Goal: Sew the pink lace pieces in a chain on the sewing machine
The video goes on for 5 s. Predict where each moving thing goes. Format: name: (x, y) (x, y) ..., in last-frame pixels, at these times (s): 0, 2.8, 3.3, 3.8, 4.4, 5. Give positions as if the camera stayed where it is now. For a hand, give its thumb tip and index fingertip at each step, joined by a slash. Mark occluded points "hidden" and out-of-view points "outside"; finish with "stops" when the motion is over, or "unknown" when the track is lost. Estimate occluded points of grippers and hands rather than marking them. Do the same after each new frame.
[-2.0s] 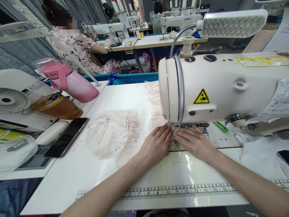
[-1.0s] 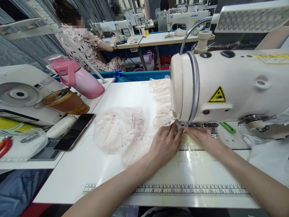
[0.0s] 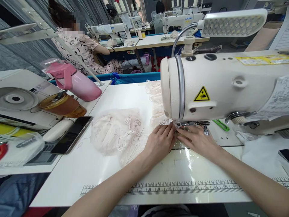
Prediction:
pale pink lace piece: (132, 149) (175, 145) (175, 145) (177, 145) (177, 136) (174, 132)
left hand: (175, 135)/(175, 128) (178, 138)/(181, 130) (178, 137)/(180, 130) (177, 137)/(180, 128) (185, 176)/(180, 155) (173, 144)/(176, 140)

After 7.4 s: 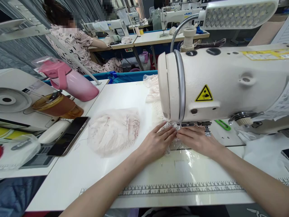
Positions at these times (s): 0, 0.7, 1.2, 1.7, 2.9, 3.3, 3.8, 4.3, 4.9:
pale pink lace piece: (170, 130) (170, 129) (171, 128) (170, 127) (168, 126) (167, 126) (165, 123) (166, 123) (167, 125)
left hand: (169, 140)/(178, 133) (172, 142)/(177, 131) (174, 142)/(178, 130) (174, 142)/(178, 130) (169, 137)/(172, 138) (173, 142)/(167, 147) (173, 148)/(173, 146) (172, 147)/(179, 132) (173, 145)/(179, 131)
right hand: (185, 136)/(178, 137) (185, 137)/(179, 137) (187, 134)/(181, 135) (187, 132)/(181, 130) (184, 136)/(179, 135) (181, 145)/(179, 147) (180, 148)/(177, 151) (181, 147)/(176, 149) (182, 144)/(178, 147)

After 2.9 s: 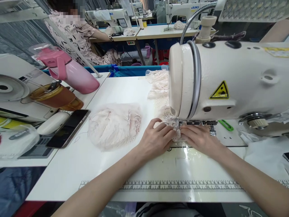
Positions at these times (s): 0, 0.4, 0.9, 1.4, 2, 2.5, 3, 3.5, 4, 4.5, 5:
pale pink lace piece: (171, 123) (169, 124) (168, 120) (169, 120) (170, 122) (169, 122) (170, 121) (167, 119) (167, 118) stops
left hand: (171, 134)/(174, 135) (175, 140)/(168, 144) (175, 145)/(175, 144) (173, 144)/(181, 130) (174, 143)/(182, 129) (176, 143)/(182, 129) (178, 142)/(184, 133) (175, 136)/(177, 133) (171, 131)/(175, 131) (176, 135)/(180, 127) (178, 136)/(181, 127)
right hand: (186, 134)/(181, 133) (183, 143)/(181, 145) (182, 146)/(179, 149) (182, 145)/(178, 147) (184, 142)/(180, 145) (188, 137)/(185, 141) (189, 134)/(188, 134) (183, 137)/(179, 140) (183, 134)/(177, 135) (186, 131)/(182, 129) (190, 129)/(182, 129)

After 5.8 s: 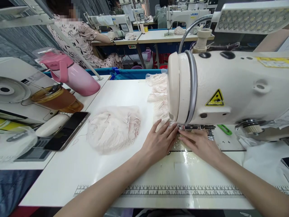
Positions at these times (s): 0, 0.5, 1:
right hand: (182, 137)/(178, 131) (181, 138)/(178, 128) (188, 134)/(184, 130)

